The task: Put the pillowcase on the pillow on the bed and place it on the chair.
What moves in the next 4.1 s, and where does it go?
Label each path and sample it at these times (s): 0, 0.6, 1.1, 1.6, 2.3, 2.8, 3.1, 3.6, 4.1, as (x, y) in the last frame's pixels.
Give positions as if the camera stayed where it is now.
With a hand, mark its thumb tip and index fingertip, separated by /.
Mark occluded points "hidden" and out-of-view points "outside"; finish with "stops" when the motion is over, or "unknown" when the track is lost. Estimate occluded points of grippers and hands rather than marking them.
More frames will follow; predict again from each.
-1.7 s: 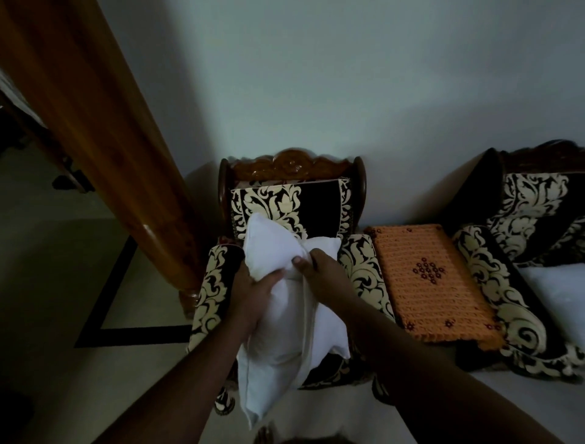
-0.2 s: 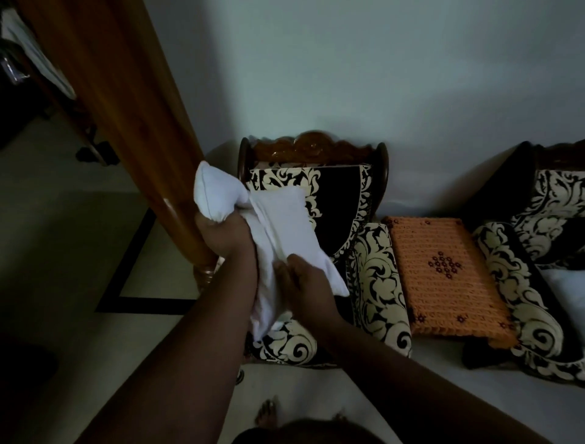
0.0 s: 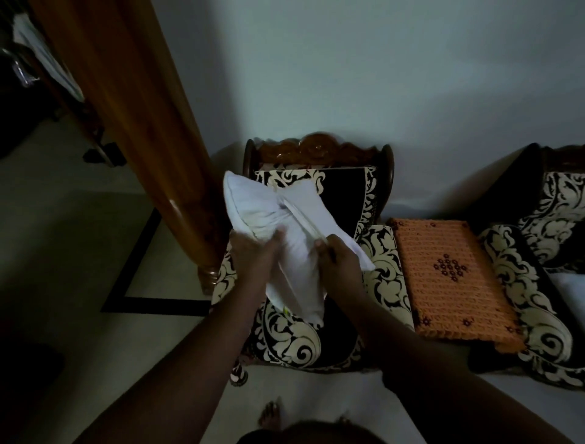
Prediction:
white pillow: (265, 233) (272, 226) (280, 228) (281, 244) (222, 244) (218, 235) (213, 235) (206, 247) (202, 245)
white floral pillowcase: (320, 238) (331, 259) (282, 277) (299, 290) (248, 281) (250, 261) (247, 264) (245, 264) (236, 268)
left hand: (289, 226)/(244, 235) (286, 261)/(271, 257) (329, 283)/(320, 263) (249, 328)/(260, 295) (202, 266)/(197, 262) (207, 247)/(205, 244) (204, 250)/(202, 248) (202, 256)/(199, 250) (198, 248)/(193, 253)
right hand: (320, 241)/(320, 257) (283, 255)/(297, 267) (300, 249)/(316, 217) (307, 254)/(308, 230) (260, 257)/(251, 238) (250, 244)/(242, 230) (233, 250)/(234, 230) (220, 259)/(203, 235) (237, 267)/(219, 260)

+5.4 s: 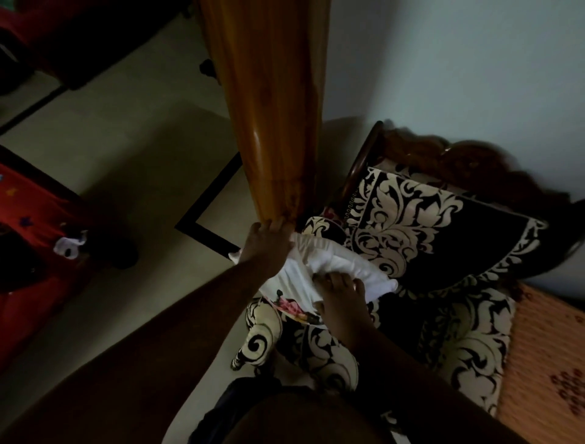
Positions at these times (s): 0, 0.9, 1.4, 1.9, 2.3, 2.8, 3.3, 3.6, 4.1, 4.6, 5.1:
white pillow: (306, 258) (318, 263) (315, 273) (319, 285) (310, 289) (309, 289) (312, 285) (286, 274) hidden hidden hidden
white floral pillowcase: (311, 279) (320, 285) (313, 301) (312, 319) (311, 328) (311, 335) (314, 315) (299, 307) (302, 315) (308, 303) (375, 329)
left hand: (293, 243)/(289, 226) (310, 274)/(313, 258) (337, 286)/(315, 259) (333, 325)/(330, 303) (324, 336)/(338, 313) (346, 332)/(332, 317) (314, 311)/(297, 299) (296, 296)/(278, 298) (301, 283)/(291, 276) (320, 264)/(310, 267) (389, 300)/(377, 264)
right hand: (316, 309)/(318, 279) (316, 319)/(327, 305) (331, 300)/(340, 305) (352, 313)/(358, 309) (347, 319)/(353, 313) (348, 304)/(352, 308) (346, 296)/(353, 296) (308, 277)/(300, 271) (311, 287)/(306, 283) (329, 279)/(328, 271) (409, 300)/(406, 302)

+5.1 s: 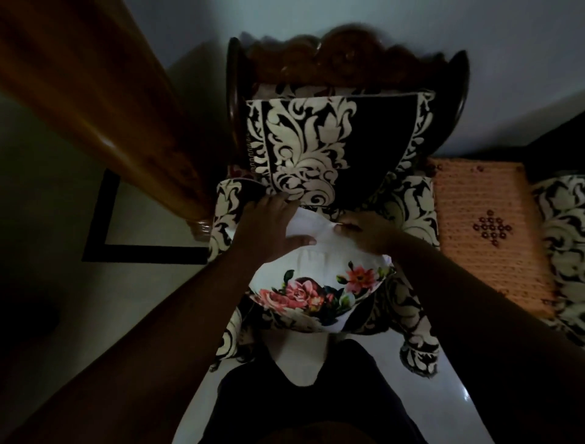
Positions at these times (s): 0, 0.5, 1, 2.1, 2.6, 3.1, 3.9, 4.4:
white floral pillowcase: (315, 273) (344, 276) (341, 259) (333, 253) (338, 259) (335, 256) (339, 255) (331, 245)
left hand: (315, 240)/(292, 207) (332, 243)/(319, 234) (343, 266)/(332, 247) (335, 247)/(323, 227) (344, 257)/(333, 235) (327, 235)/(318, 219) (335, 256)/(323, 238) (326, 230)/(314, 213)
right hand: (337, 228)/(336, 230) (352, 239)/(354, 241) (351, 268)/(357, 251) (334, 241)/(343, 223) (343, 252)/(352, 236) (333, 243)/(340, 225) (344, 257)/(351, 240) (332, 228)/(338, 213)

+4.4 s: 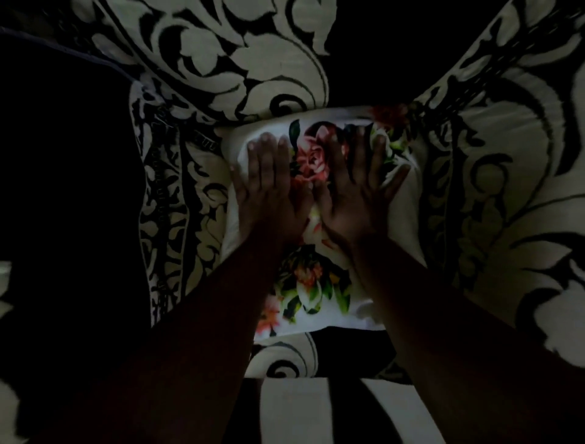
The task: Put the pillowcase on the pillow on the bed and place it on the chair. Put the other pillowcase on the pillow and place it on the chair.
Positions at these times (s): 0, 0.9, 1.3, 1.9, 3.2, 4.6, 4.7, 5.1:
white floral pillowcase: (318, 220) (331, 262) (333, 257) (321, 105) hidden hidden hidden hidden
left hand: (306, 186)/(277, 144) (314, 313)/(287, 251) (286, 238)/(237, 207) (239, 131)/(146, 79) unknown
right hand: (320, 180)/(338, 140) (337, 294)/(377, 241) (384, 243)/(443, 214) (372, 142)/(468, 65) unknown

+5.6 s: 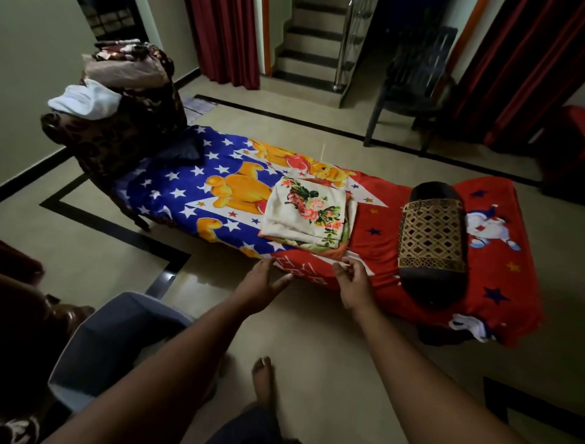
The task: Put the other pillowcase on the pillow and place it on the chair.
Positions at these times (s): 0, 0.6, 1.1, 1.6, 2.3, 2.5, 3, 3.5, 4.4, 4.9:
white floral pillowcase: (306, 212) (306, 212) (306, 212) (309, 206) (318, 168) (327, 167) (402, 204) outside outside hidden
left hand: (294, 277)/(278, 256) (294, 202)/(283, 201) (320, 209)/(308, 208) (326, 201)/(314, 201) (324, 141)/(327, 148) (347, 130)/(345, 137) (483, 166)/(471, 201) outside unknown
right hand: (334, 266)/(339, 263) (331, 208)/(335, 210) (335, 221)/(340, 229) (336, 222)/(338, 226) (338, 146)/(336, 149) (342, 148)/(356, 147) (416, 236)/(423, 231) outside unknown

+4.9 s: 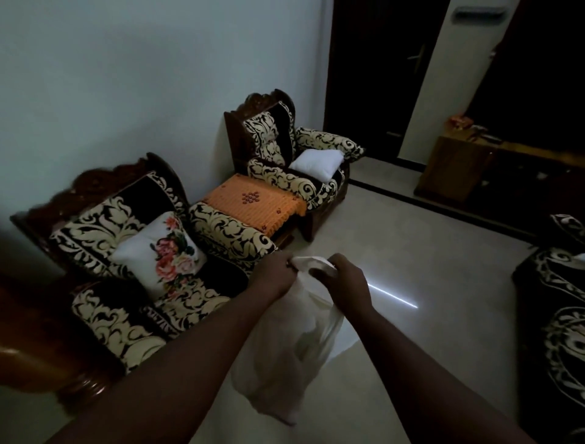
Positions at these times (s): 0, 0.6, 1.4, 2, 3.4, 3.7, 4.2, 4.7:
white floral pillowcase: (288, 339) (320, 219) (370, 163) (357, 143) (328, 110) (326, 119) (321, 136) (318, 115)
white pillow: (317, 163) (317, 163) (317, 163) (317, 163) (317, 163) (317, 163) (317, 163) (308, 142)
left hand: (294, 263)/(296, 266) (283, 206)/(281, 208) (325, 177)/(322, 184) (339, 162)/(326, 173) (304, 126)/(301, 133) (304, 132)/(301, 139) (305, 140)/(308, 141) (297, 131)/(298, 139)
right hand: (311, 271)/(327, 272) (371, 215)/(366, 227) (386, 170)/(390, 181) (381, 148)/(380, 150) (334, 126)/(335, 130) (334, 129)/(334, 138) (325, 147)/(332, 161) (317, 127)/(317, 128)

